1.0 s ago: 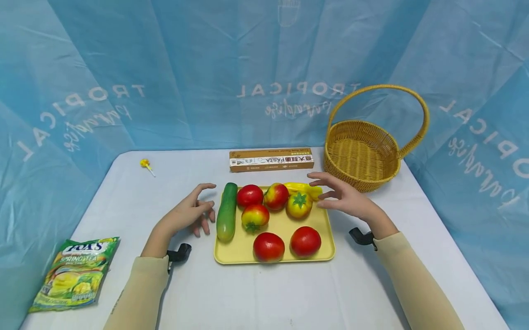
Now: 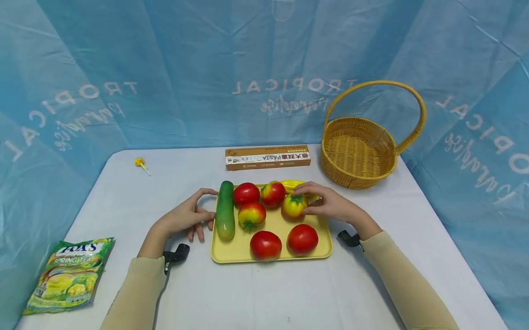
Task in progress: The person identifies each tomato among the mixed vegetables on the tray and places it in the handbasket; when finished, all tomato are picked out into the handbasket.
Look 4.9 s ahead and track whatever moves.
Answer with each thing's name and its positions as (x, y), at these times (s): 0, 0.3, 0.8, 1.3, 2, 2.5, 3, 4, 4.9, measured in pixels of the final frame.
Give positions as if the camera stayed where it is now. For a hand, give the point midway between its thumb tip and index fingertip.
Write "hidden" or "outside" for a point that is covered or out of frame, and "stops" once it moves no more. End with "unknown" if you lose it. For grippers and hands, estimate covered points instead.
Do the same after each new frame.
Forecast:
red and yellow tomato: (294, 206) (295, 207) (293, 210) (294, 211) (298, 203) (308, 194) (336, 165) (347, 154) (336, 149)
right hand: (290, 204) (288, 206) (287, 210) (287, 212) (292, 206) (302, 195) (329, 165) (337, 152) (340, 150)

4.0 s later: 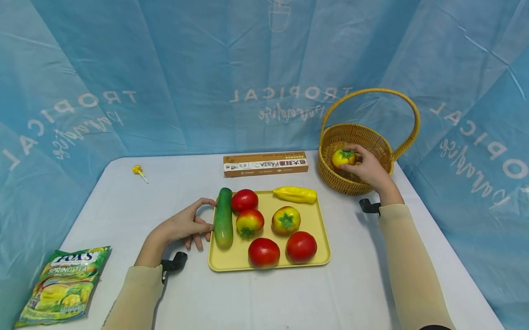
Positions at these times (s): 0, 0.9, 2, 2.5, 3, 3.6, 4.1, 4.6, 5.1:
red and yellow tomato: (344, 159) (333, 155) (336, 141) stops
red and yellow tomato: (286, 221) (286, 221) (286, 221) (286, 221) (283, 217) (283, 217) (303, 188) (319, 161) (335, 156)
right hand: (334, 158) (337, 156) (295, 193) (280, 212) (276, 214) (278, 214) (299, 186) (316, 159) (330, 153)

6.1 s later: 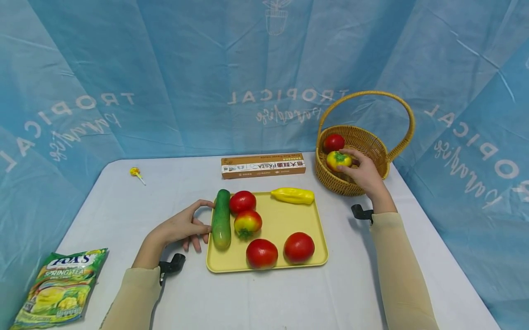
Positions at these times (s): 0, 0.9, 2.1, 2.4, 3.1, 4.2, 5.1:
red tomato: (299, 247) (299, 247) (299, 247) (299, 247) (298, 248) (302, 223) (328, 166)
right hand: (332, 159) (333, 156) (299, 206) (293, 229) (292, 245) (296, 221) (323, 164)

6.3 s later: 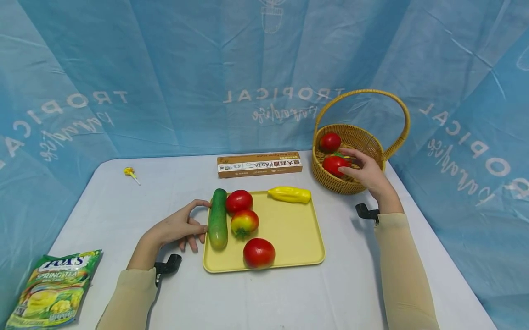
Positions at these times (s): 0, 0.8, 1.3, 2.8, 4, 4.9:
red tomato: (259, 254) (259, 254) (259, 254) (259, 254) (259, 254) (276, 225)
right hand: (332, 158) (333, 155) (326, 152) (266, 248) (256, 254) (275, 226)

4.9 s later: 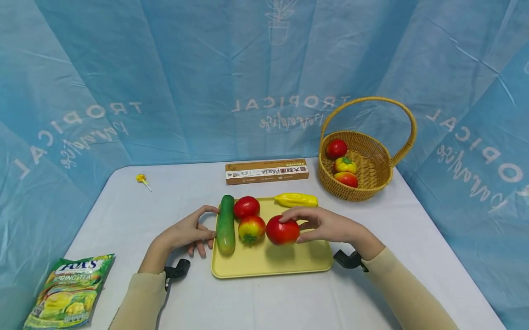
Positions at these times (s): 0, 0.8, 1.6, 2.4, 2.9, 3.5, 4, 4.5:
red tomato: (283, 230) (297, 186) (337, 163) (336, 165) stops
right hand: (281, 231) (297, 187) (334, 160) (337, 160) (338, 159) (327, 156) (297, 174) (267, 197)

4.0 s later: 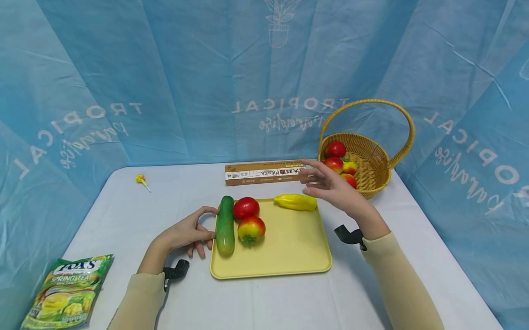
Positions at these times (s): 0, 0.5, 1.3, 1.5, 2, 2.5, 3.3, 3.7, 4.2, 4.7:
red and yellow tomato: (251, 230) (251, 230) (251, 230) (251, 230) (252, 230) (252, 231) (270, 205) (302, 177) (333, 162) (353, 159)
right hand: (297, 175) (267, 198) (252, 222) (251, 224) (247, 225) (245, 226) (267, 201) (302, 173) (333, 159) (354, 156)

